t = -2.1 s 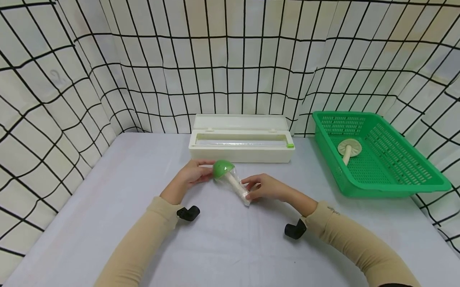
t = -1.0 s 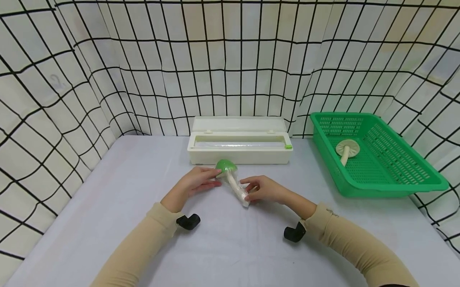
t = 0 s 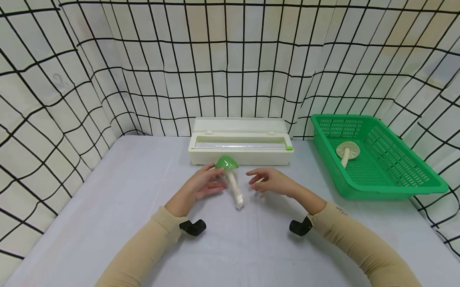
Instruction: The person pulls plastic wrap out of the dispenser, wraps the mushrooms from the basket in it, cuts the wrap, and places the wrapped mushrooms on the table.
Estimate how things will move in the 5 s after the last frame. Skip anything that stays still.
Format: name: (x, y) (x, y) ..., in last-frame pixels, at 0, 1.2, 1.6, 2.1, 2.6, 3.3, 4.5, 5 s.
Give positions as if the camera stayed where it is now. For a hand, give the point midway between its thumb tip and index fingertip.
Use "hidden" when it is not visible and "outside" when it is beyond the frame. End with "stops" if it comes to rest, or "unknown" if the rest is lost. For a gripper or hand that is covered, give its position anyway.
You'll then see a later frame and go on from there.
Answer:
wrapped green-capped mushroom: (231, 177) (193, 170) (173, 164) (158, 158) (153, 155) (148, 157) (159, 156) (159, 156)
left hand: (212, 166) (175, 156) (154, 152) (145, 148) (139, 146) (137, 150) (145, 130) (183, 134)
right hand: (241, 180) (275, 144) (276, 144) (273, 147) stops

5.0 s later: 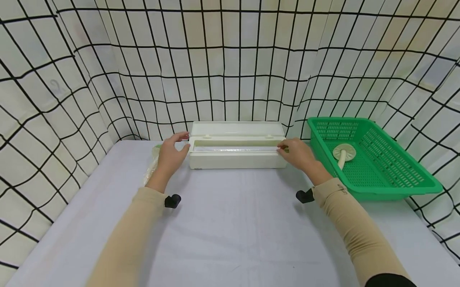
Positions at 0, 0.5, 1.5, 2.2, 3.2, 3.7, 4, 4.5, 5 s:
sheet of clear plastic wrap: hidden (240, 149) (240, 147) (240, 143) (240, 140) (240, 138) stops
left hand: (180, 138) (195, 144) (193, 143) (191, 140) (189, 133) (189, 129) (188, 127) (186, 125) (184, 124)
right hand: (269, 149) (270, 148) (270, 143) (272, 139) (276, 131) (279, 127) (279, 125) (281, 122) (282, 119)

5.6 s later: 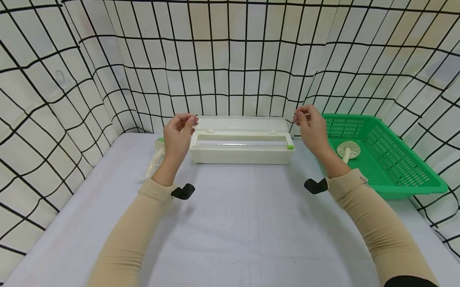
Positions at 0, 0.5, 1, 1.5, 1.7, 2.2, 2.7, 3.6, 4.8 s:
sheet of clear plastic wrap: (244, 131) (245, 131) (245, 131) (245, 131) (244, 132) (245, 133) (245, 135) (247, 147) (246, 168)
left hand: (186, 118) (185, 117) (184, 117) (183, 117) (182, 117) (180, 118) (178, 121) (177, 141) (182, 171)
right hand: (288, 112) (290, 111) (292, 111) (294, 113) (294, 114) (297, 116) (299, 120) (304, 147) (292, 192)

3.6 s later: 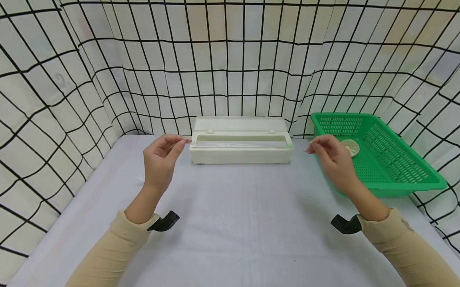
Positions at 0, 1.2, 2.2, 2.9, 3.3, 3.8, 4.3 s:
sheet of clear plastic wrap: (246, 147) (245, 167) (242, 176) stops
left hand: (176, 142) (182, 171) (192, 188) stops
right hand: (302, 146) (291, 191) (279, 204) (278, 204) (284, 199) (292, 172) (319, 134)

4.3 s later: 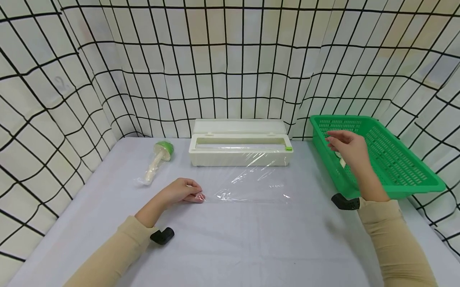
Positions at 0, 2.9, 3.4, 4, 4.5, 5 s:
green-capped mushroom with white stem: (342, 160) hidden (354, 134) (322, 139) (286, 148) (243, 168)

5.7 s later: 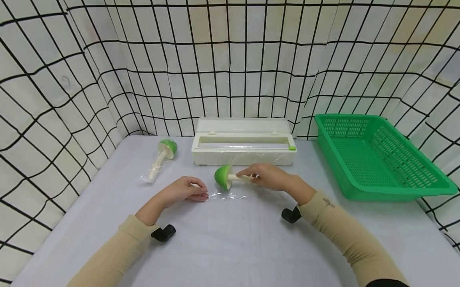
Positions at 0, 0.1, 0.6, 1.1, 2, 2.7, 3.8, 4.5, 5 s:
green-capped mushroom with white stem: (234, 178) (233, 179) (233, 179) (232, 181) (235, 180) (236, 172) (236, 169) stops
sheet of clear plastic wrap: (243, 183) (243, 183) (241, 173) (241, 173) (245, 173) (246, 169) (246, 165) stops
left hand: (198, 192) (199, 194) (197, 195) (195, 192) (196, 192) (194, 179) (200, 162) (209, 167) (212, 168)
right hand: (236, 179) (236, 180) (237, 179) (240, 182) (277, 203) (283, 191) (275, 168) (267, 173) (247, 176)

